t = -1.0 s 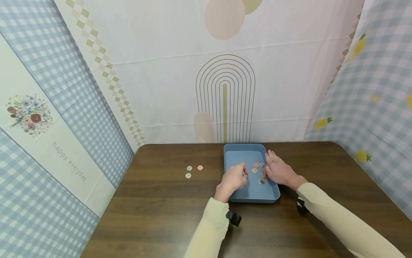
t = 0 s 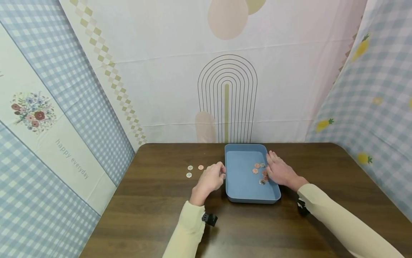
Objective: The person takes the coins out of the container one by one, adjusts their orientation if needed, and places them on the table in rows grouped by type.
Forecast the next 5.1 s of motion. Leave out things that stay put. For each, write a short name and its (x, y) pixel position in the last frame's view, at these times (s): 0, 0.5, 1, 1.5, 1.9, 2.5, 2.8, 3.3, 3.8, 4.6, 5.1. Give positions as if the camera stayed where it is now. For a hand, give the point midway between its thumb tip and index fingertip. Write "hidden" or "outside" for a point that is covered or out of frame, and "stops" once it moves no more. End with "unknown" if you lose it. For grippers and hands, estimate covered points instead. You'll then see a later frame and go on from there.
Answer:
silver coin: (223, 176) (210, 173) (199, 173) (193, 178) stops
left hand: (226, 173) (213, 172) (201, 171) (195, 176) (193, 177) (192, 177) (191, 175) (198, 166) (210, 161) (233, 159) (246, 162)

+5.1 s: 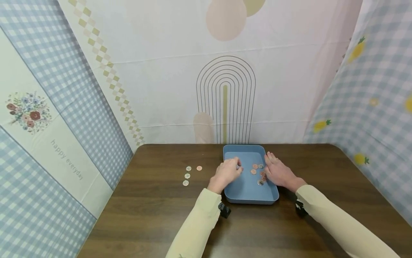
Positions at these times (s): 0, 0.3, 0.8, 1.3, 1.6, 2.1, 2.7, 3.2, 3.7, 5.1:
silver coin: (260, 183) (260, 183) (260, 183) hidden hidden hidden (257, 176) (249, 175) hidden (203, 183)
left hand: (243, 167) (252, 171) (261, 178) (263, 184) (261, 185) (261, 183) (259, 175) (253, 172) (243, 171) (205, 179)

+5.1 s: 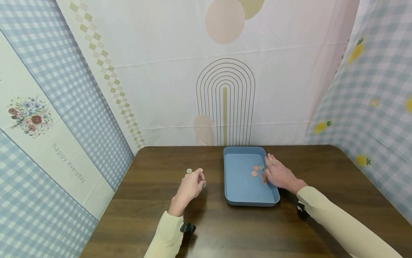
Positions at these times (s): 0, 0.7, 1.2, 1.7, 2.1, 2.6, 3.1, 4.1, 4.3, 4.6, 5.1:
silver coin: (204, 184) (188, 189) (187, 191) (187, 191) hidden hidden hidden (185, 193) stops
left hand: (206, 181) (190, 186) (189, 187) (190, 188) (195, 181) (204, 173) (222, 168) (243, 167) (247, 169) (251, 171) (256, 171)

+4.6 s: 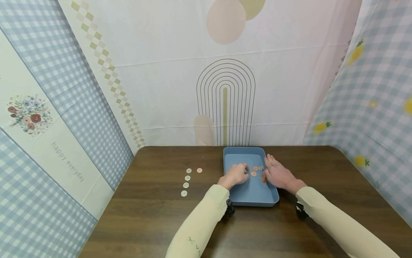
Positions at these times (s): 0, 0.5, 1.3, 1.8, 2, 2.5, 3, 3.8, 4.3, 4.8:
copper coin: (254, 174) (254, 174) (255, 175) (255, 176) (255, 176) (254, 176) (252, 172) (240, 170) (225, 169) (208, 175)
left hand: (250, 172) (256, 172) (257, 175) (257, 174) (257, 171) (255, 176) (253, 168) (241, 169) (227, 167) (211, 173)

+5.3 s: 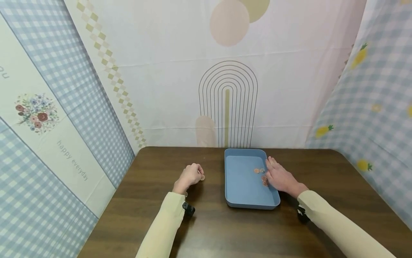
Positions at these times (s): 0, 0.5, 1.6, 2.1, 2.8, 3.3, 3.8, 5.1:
left hand: (205, 176) (203, 176) (210, 162) (226, 159) (244, 162) (252, 167) (258, 170) (259, 178)

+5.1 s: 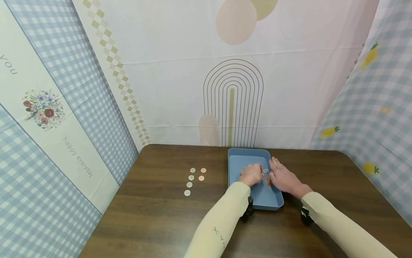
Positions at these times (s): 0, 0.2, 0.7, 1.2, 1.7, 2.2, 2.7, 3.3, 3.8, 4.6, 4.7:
copper coin: (261, 172) (262, 173) (260, 177) (255, 177) (246, 174) (231, 173) (215, 175) (204, 180) (202, 183) stops
left hand: (262, 175) (261, 177) (260, 177) (254, 176) (247, 171) (231, 170) (217, 173) (205, 179) (204, 182) (206, 173) (209, 170)

